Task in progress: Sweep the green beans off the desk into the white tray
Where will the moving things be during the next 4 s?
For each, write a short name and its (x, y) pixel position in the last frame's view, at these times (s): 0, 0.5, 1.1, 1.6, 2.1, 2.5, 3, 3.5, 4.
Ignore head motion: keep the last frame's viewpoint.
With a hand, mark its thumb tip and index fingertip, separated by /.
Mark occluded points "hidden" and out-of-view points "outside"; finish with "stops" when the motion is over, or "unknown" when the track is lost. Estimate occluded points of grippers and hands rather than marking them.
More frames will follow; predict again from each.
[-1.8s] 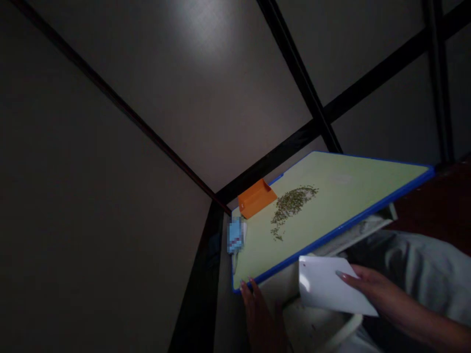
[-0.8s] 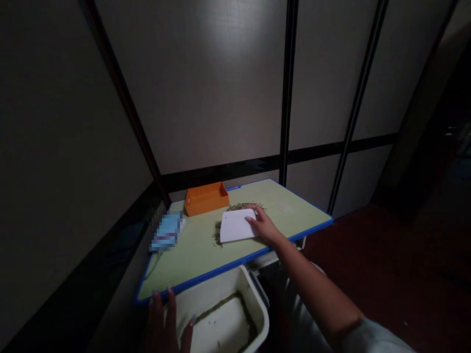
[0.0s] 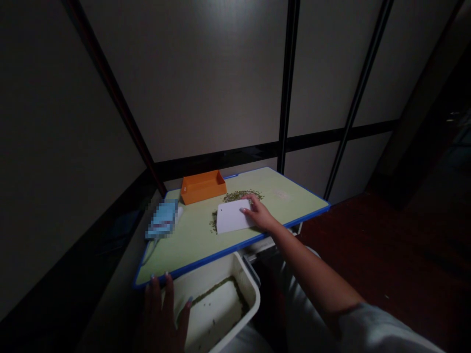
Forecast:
white plastic scraper: (233, 217) (233, 213) (193, 265) (222, 247) (223, 250) (248, 234) (240, 228) (224, 228) (242, 228)
right hand: (242, 210)/(242, 201) (242, 207)/(244, 199) (205, 287)/(189, 276) (233, 266)/(216, 256) (236, 267)/(221, 260) (266, 249)/(247, 235) (255, 240)/(242, 230) (239, 237)/(227, 229) (254, 238)/(245, 229)

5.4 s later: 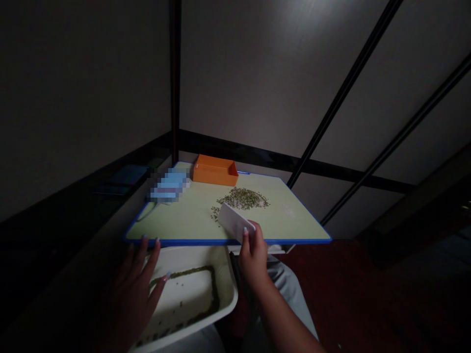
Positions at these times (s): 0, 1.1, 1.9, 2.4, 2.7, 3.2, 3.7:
white plastic scraper: (235, 222) (231, 224) (238, 228) (225, 225) (220, 230) (219, 231) (212, 228)
right hand: (247, 231)/(242, 226) (243, 232)/(239, 226) (250, 233)/(246, 231) (239, 229)/(235, 227) (236, 232)/(232, 231) (235, 232)/(230, 231) (227, 226)/(224, 226)

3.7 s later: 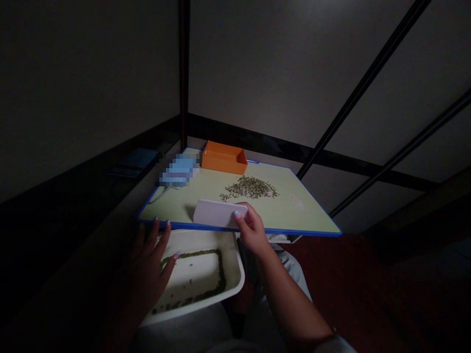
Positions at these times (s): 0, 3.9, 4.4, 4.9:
white plastic scraper: (219, 214) (256, 215) (274, 197) (265, 197)
right hand: (235, 212)/(232, 213) (267, 232)/(256, 217) (283, 202)/(281, 191) (274, 204)/(271, 193)

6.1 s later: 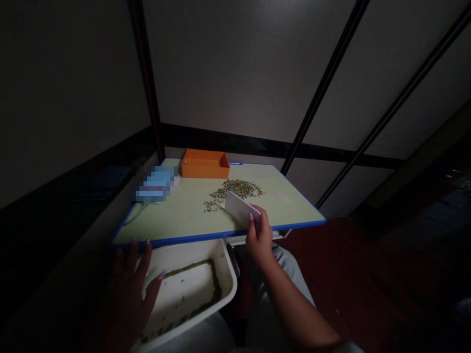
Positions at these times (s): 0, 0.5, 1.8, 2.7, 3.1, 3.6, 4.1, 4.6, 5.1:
white plastic scraper: (241, 210) (239, 209) (234, 209) (231, 208) (231, 209) (229, 211) (219, 218) (211, 221) (208, 223)
right hand: (251, 218)/(248, 208) (250, 217)/(246, 208) (246, 217)/(243, 210) (244, 213)/(241, 208) (244, 214)/(240, 209) (243, 215)/(239, 210) (233, 220)/(230, 216) (226, 224)/(223, 221) (223, 227)/(220, 223)

